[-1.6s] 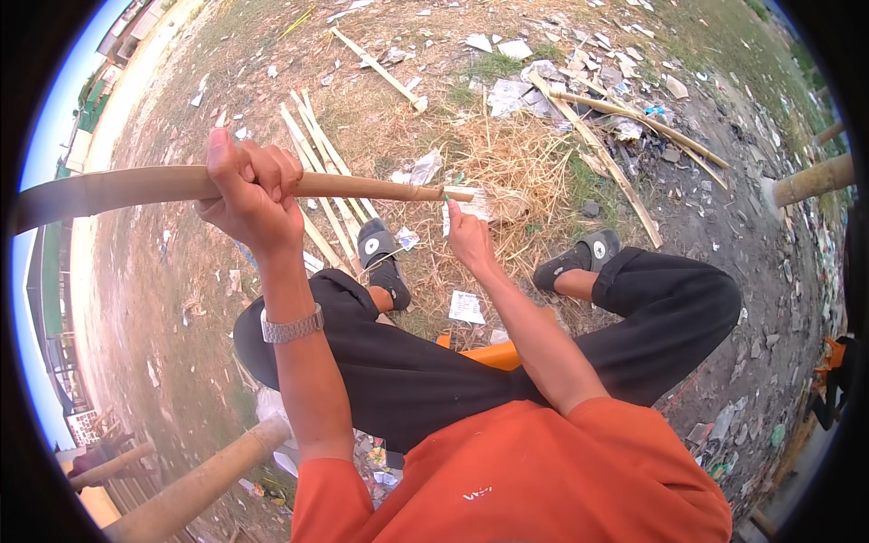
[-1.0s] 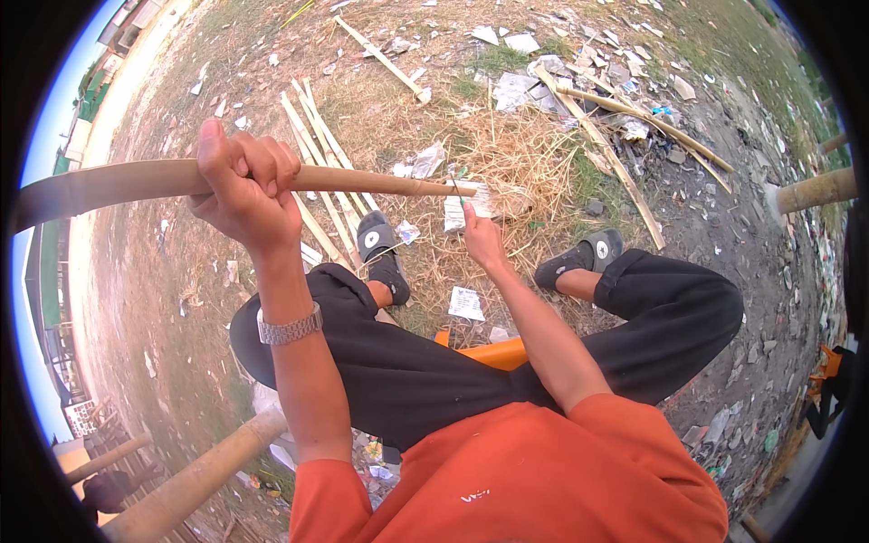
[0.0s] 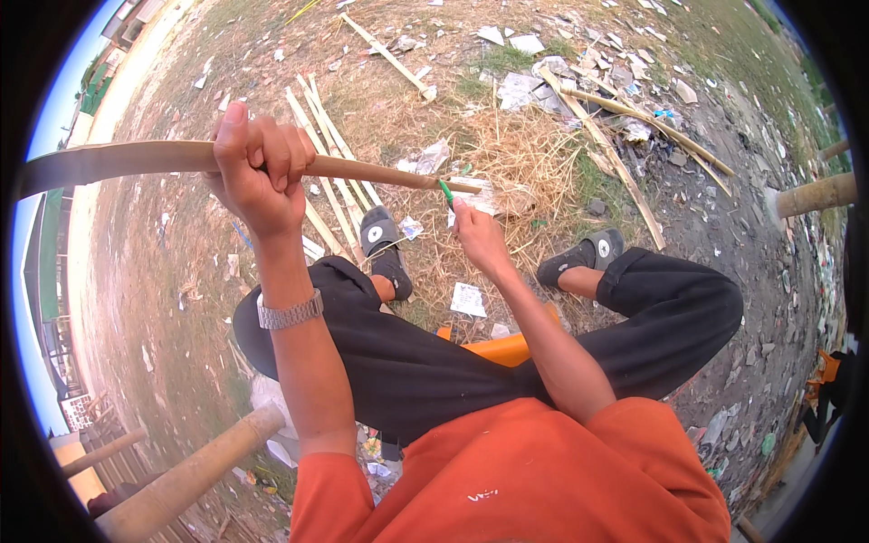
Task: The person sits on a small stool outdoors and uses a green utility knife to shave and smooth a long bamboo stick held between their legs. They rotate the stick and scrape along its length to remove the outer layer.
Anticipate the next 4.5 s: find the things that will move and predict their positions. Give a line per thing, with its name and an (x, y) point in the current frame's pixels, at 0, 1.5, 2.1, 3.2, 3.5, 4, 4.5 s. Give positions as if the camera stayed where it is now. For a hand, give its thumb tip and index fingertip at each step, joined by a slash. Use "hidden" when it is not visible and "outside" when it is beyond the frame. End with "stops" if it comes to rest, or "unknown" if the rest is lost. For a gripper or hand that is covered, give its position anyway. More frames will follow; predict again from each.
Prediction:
long bamboo stick: (258, 159) (268, 161) (271, 162) (283, 169) (284, 166) (283, 167) (295, 163)
green utility knife: (448, 195) (464, 208) (473, 210) (458, 206) (460, 203) (455, 200) (462, 200)
left hand: (224, 113)/(248, 169) (237, 105)/(259, 164) (241, 110)/(262, 169) (249, 119)/(260, 183) (248, 118)/(258, 185) (248, 115)/(259, 170) (232, 118)/(246, 182)
right hand: (457, 199)/(461, 233) (469, 213)/(465, 239) (479, 215)/(476, 241) (462, 202)/(459, 236) (466, 206)/(462, 237) (468, 202)/(463, 234) (471, 199)/(467, 228)

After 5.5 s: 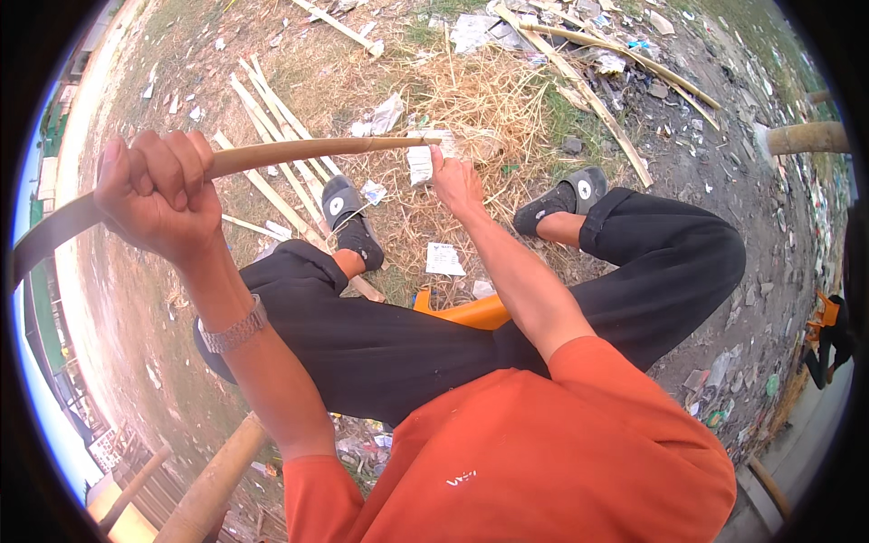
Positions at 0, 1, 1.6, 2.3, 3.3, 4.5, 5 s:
long bamboo stick: (183, 168) (184, 170) (174, 174) (168, 188) (169, 179) (178, 173) (194, 170)
green utility knife: (430, 149) (443, 156) (471, 161) (388, 150) (421, 158) (433, 153) (440, 159)
right hand: (436, 149)/(445, 177) (447, 155)/(453, 179) (473, 158)/(487, 179) (401, 150)/(412, 192) (423, 150)/(432, 186) (434, 150)/(441, 182) (441, 154)/(445, 186)

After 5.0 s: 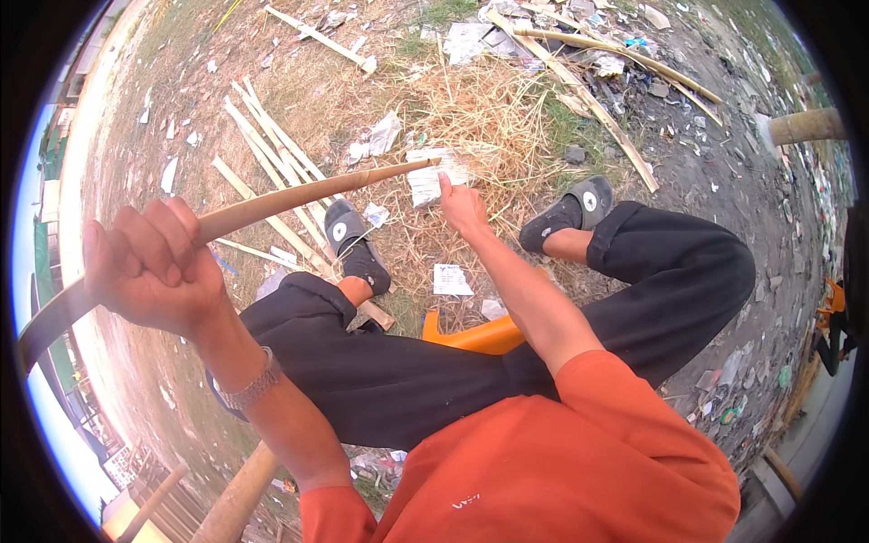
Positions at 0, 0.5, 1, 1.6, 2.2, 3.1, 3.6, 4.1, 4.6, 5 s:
long bamboo stick: (183, 238) (184, 240) (182, 243) (164, 262) (159, 268) (168, 270) (166, 251) (163, 247) (161, 248) (161, 240)
green utility knife: (441, 176) (445, 184) (453, 184) (405, 185) (406, 190) (412, 188) (423, 183) (429, 178) (422, 181) (431, 177)
left hand: (90, 227)/(132, 278) (93, 234)/(126, 289) (90, 247)/(128, 295) (106, 236)/(146, 285) (117, 228)/(153, 273) (117, 224)/(152, 275) (109, 213)/(144, 265) (108, 212)/(140, 262) (102, 208)/(137, 261) (101, 197)/(133, 255)
right hand: (441, 172)/(448, 202) (446, 183)/(448, 209) (455, 178)/(465, 198) (412, 178)/(422, 220) (405, 195)/(414, 231) (418, 189)/(426, 223) (424, 183)/(427, 216) (427, 177)/(430, 212) (428, 189)/(428, 207) (434, 185)/(436, 207)

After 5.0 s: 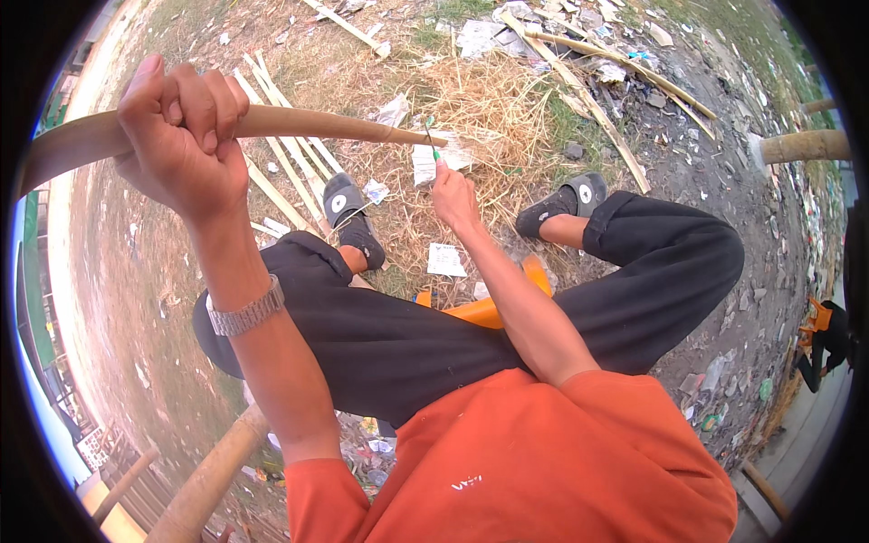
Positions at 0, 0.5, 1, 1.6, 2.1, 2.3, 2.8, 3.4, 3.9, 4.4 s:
long bamboo stick: (197, 124) (207, 120) (217, 122) (196, 107) (191, 101) (196, 99) (211, 107) (203, 118) (199, 126) (177, 136)
green utility knife: (436, 155) (435, 151) (450, 172) (442, 176) (437, 152) (428, 138) (439, 155) (429, 151) (422, 146) (469, 177)
left hand: (152, 65)/(161, 132) (155, 63)/(162, 132) (143, 71)/(155, 133) (143, 48)/(153, 103) (149, 42)/(157, 100) (150, 40)/(157, 100) (146, 52)/(152, 110) (138, 77)/(145, 143) (133, 87)/(148, 153) (140, 92)/(152, 142)
right hand: (439, 161)/(438, 185) (443, 155)/(444, 181) (457, 173)/(460, 195) (441, 156)/(427, 178) (435, 153)/(426, 161) (429, 146)/(432, 163) (437, 162)/(446, 175) (431, 161)/(443, 170) (432, 154)/(441, 170) (463, 172)/(474, 182)

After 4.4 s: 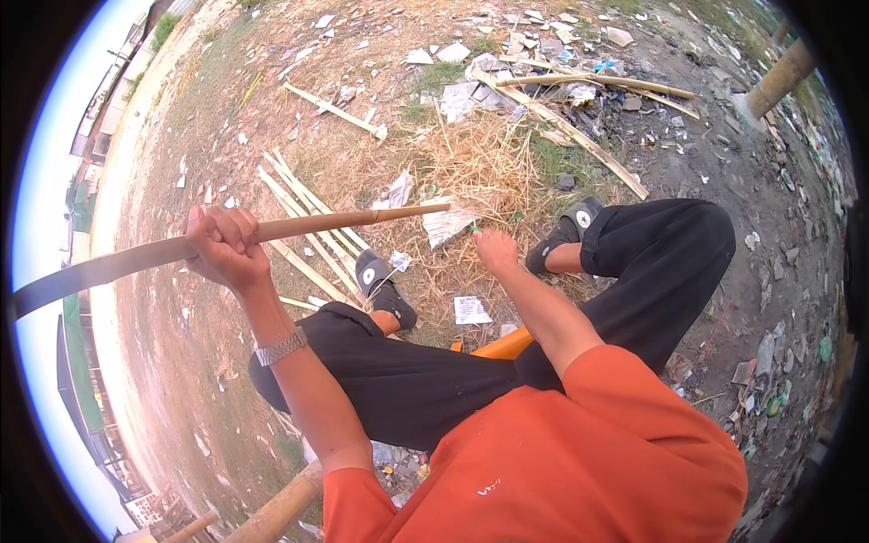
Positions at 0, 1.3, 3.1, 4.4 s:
long bamboo stick: (228, 238) (252, 226) (232, 238) (245, 237)
green utility knife: (477, 232) (464, 232) (415, 217) (449, 226)
left hand: (196, 210)/(211, 242) (193, 205)/(211, 247) (197, 204)/(219, 242) (209, 196)/(228, 238)
right hand: (469, 229)/(483, 235) (465, 223)/(471, 249) (414, 212)/(429, 244) (452, 223)/(462, 251)

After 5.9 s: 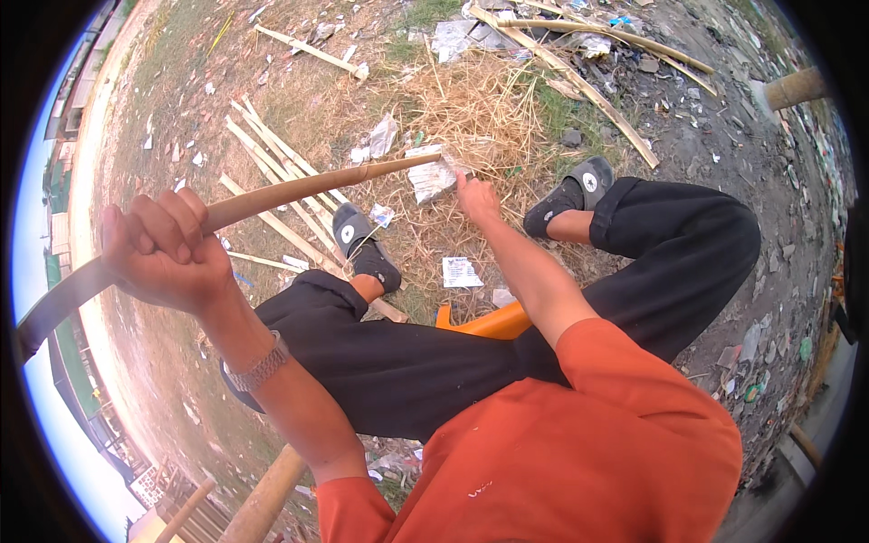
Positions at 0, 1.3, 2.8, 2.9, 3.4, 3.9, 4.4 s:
long bamboo stick: (190, 225) (158, 258) (157, 258) (161, 256) (154, 245) (157, 239) (158, 247)
green utility knife: (458, 174) (417, 182) (443, 182) (439, 187) (416, 155) (394, 167) (402, 173)
left hand: (112, 212)/(143, 259) (136, 214)/(169, 264) (127, 208)/(167, 256) (126, 206)/(162, 252) (110, 196)/(146, 233) (112, 202)/(154, 238) (111, 203)/(151, 244)
right hand: (460, 171)/(471, 190) (415, 181)/(430, 213) (441, 182)/(458, 204) (439, 188)/(454, 213) (424, 159)/(426, 187) (401, 168)/(414, 204) (407, 172)/(423, 204)

